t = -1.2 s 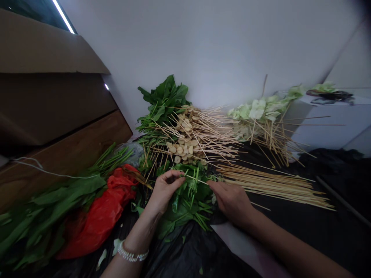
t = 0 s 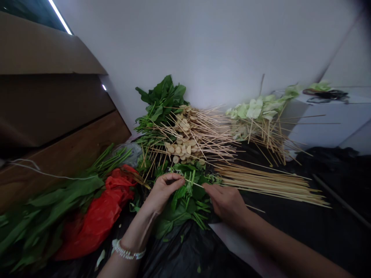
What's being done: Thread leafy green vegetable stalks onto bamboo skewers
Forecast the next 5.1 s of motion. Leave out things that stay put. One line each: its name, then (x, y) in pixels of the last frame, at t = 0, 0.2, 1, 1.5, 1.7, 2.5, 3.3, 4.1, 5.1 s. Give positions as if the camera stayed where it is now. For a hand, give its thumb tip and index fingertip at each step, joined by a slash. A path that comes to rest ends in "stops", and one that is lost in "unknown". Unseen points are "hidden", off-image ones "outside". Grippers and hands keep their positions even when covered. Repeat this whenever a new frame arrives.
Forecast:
bamboo skewer: (203, 187) (202, 187) (224, 167) (220, 170) (210, 176) (205, 183) (203, 186) (202, 189) (199, 189)
leafy green stalk: (191, 189) (191, 190) (213, 177) (208, 182) (200, 190) (193, 194) (193, 195) (191, 198) (188, 195)
leafy green stalk: (183, 190) (186, 191) (198, 171) (193, 177) (184, 189) (186, 189) (187, 191) (185, 195) (184, 198)
leafy green stalk: hidden hidden hidden (175, 172) (174, 172) (179, 178) (182, 182) (183, 185) (186, 183)
left hand: (187, 181)/(184, 181) (191, 184)/(187, 183) (182, 184)/(182, 184) (180, 176)/(175, 176) (180, 174)/(178, 171) (184, 175)/(183, 174) (186, 179)/(183, 179) (186, 181)/(182, 181) (190, 185)/(189, 180)
right hand: (212, 192)/(202, 187) (211, 192)/(201, 187) (229, 171)/(223, 169) (225, 175)/(218, 173) (218, 183)/(210, 181) (214, 190)/(205, 186) (214, 192)/(203, 186) (208, 193)/(200, 196) (205, 194)/(196, 192)

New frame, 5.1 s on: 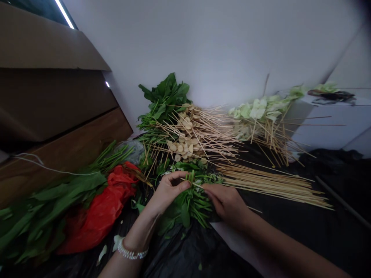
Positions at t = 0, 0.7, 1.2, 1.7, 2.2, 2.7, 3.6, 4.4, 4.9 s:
bamboo skewer: (202, 188) (201, 191) (229, 163) (229, 167) (204, 182) (204, 184) (208, 185) (221, 171) (215, 176)
leafy green stalk: (191, 193) (203, 176) (210, 165) (210, 167) (201, 187) (201, 188) (202, 187) (206, 175) (203, 181)
leafy green stalk: (187, 196) (196, 175) (202, 162) (201, 165) (194, 187) (195, 189) hidden hidden hidden
leafy green stalk: (189, 181) (194, 191) (215, 158) (214, 158) hidden hidden hidden hidden hidden
leafy green stalk: hidden hidden hidden (192, 186) (180, 169) (181, 179) (192, 184) (202, 170) (198, 176)
left hand: (193, 183)/(191, 179) (198, 188)/(196, 187) (202, 202)/(203, 201) (193, 186)/(195, 183) (183, 170)/(183, 166) (185, 172)/(185, 170) (194, 183)/(195, 176) (165, 179)/(166, 181) (164, 178)/(165, 180)
right hand: (208, 192)/(199, 190) (205, 193)/(204, 202) (229, 166)/(225, 171) (227, 165)/(225, 170) (208, 186)/(206, 193) (208, 187)/(205, 195) (209, 183)/(209, 193) (218, 172)/(218, 179) (213, 177)/(212, 184)

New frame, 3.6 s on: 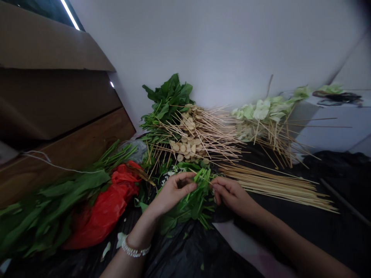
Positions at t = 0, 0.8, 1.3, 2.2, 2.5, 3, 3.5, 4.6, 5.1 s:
bamboo skewer: (210, 185) (224, 171) (218, 176) (206, 187) (206, 187) (206, 190) (205, 193) (200, 175) (203, 146)
leafy green stalk: (204, 187) (209, 175) (206, 181) (200, 191) (200, 191) (200, 193) (200, 195) (176, 163) (177, 130)
leafy green stalk: (194, 184) (204, 170) (200, 175) (190, 191) (190, 190) (189, 195) (189, 198) (169, 163) (171, 129)
leafy green stalk: hidden hidden (169, 175) (183, 178) (183, 179) (184, 183) (180, 192) (166, 166) (168, 131)
left hand: (196, 182)/(198, 175) (167, 178)/(168, 181) (166, 177)/(167, 179) (187, 175)/(187, 172) (188, 176)/(187, 173) (189, 180)/(186, 176) (190, 184)/(188, 183) (178, 170)/(176, 163) (157, 158)/(174, 158)
right hand: (212, 183)/(211, 192) (221, 172)/(221, 179) (216, 177)/(215, 184) (208, 190)/(207, 197) (207, 190)/(208, 198) (206, 193)/(207, 200) (205, 195)/(206, 204) (214, 185)/(208, 192) (226, 166)/(217, 168)

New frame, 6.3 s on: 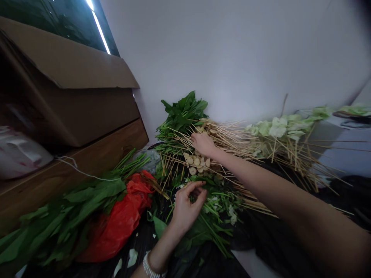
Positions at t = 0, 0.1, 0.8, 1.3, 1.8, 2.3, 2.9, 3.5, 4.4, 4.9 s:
bamboo skewer: hidden hidden hidden hidden (267, 197) (248, 191) (238, 196) (241, 194) (234, 198) (233, 198)
leafy green stalk: hidden hidden hidden hidden hidden hidden hidden (217, 219) (206, 195) (207, 196)
left hand: (206, 190)/(208, 185) (206, 191)/(208, 186) (205, 190)/(207, 186) (205, 188)/(206, 184) (201, 186)/(201, 183) (210, 204)/(212, 205) (207, 205)/(210, 208) (221, 229)/(223, 228) (210, 191)/(210, 187) (211, 192)/(209, 189)
right hand: (194, 140)/(193, 141) (195, 142)/(194, 143) (193, 149)/(198, 149) (236, 165)/(235, 169) (258, 203)/(257, 207) (243, 190)/(240, 192) (235, 196)/(230, 197) (235, 192)/(233, 193) (232, 200)/(223, 193) (232, 201)/(222, 194)

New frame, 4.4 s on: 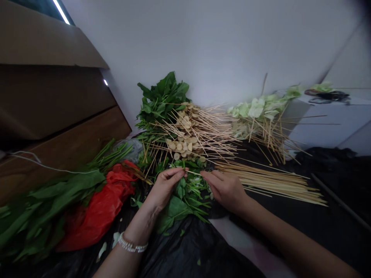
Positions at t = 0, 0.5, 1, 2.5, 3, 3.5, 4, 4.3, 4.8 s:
bamboo skewer: (210, 177) (209, 178) (209, 181) (218, 170) (209, 177) (209, 177) (208, 179) (207, 181) (206, 185)
leafy green stalk: (183, 178) (184, 179) (186, 180) (208, 189) (197, 188) (197, 187) (197, 189) (196, 190) (196, 194)
leafy green stalk: hidden hidden hidden (187, 170) (185, 172) (184, 172) (185, 174) (186, 174) (193, 180)
left hand: (187, 173)/(187, 170) (187, 174)/(187, 171) (188, 176)/(188, 175) (186, 175)/(187, 172) (187, 176)/(185, 170) (185, 173)/(184, 169) (186, 174)/(184, 171) (188, 176)/(186, 174) (195, 182)/(193, 181)
right hand: (208, 179)/(200, 174) (208, 180)/(200, 175) (207, 182)/(198, 177) (215, 171)/(209, 169) (208, 179)/(200, 175) (209, 179)/(200, 175) (208, 181)/(199, 177) (207, 183)/(198, 179) (204, 185)/(197, 183)

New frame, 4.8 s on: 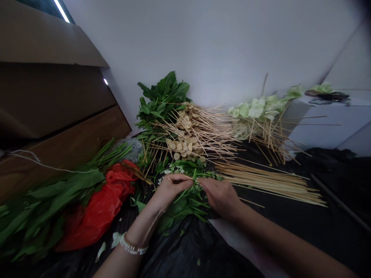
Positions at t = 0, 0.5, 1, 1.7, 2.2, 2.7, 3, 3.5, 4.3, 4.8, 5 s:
bamboo skewer: (206, 185) (225, 167) (221, 165) (208, 174) (208, 178) (208, 178) (207, 180) (206, 182) (221, 163) (215, 165) (208, 174)
leafy green stalk: (196, 194) (246, 168) (231, 180) (194, 192) (193, 190) (193, 190) (193, 191) (193, 192) (214, 181) (209, 185) (196, 197)
leafy green stalk: (193, 180) (230, 161) (221, 168) (197, 177) (195, 178) (195, 179) (194, 181) (193, 183) (212, 168) (206, 173) (197, 180)
leafy green stalk: hidden hidden (187, 185) (181, 175) (182, 176) (183, 177) (184, 178) (188, 182) (208, 164) (202, 168) (192, 177)
leafy green stalk: hidden hidden hidden hidden hidden hidden hidden hidden (194, 209) (176, 180) (178, 182)
left hand: (194, 182)/(192, 181) (187, 174)/(185, 181) (191, 187)/(193, 189) (184, 171)/(183, 168) (185, 173)/(186, 169) (186, 174)/(186, 171) (187, 175)/(188, 173) (192, 179)/(191, 179) (198, 215)/(201, 212) (181, 171)/(178, 166) (182, 171)/(183, 167)
right hand: (204, 185)/(197, 183) (226, 165)/(219, 167) (218, 168)/(214, 167) (210, 178)/(203, 176) (208, 180)/(201, 179) (209, 181)/(201, 179) (209, 183)/(200, 180) (207, 184)/(199, 184) (222, 164)/(216, 165) (218, 169)/(210, 169) (211, 178)/(203, 177)

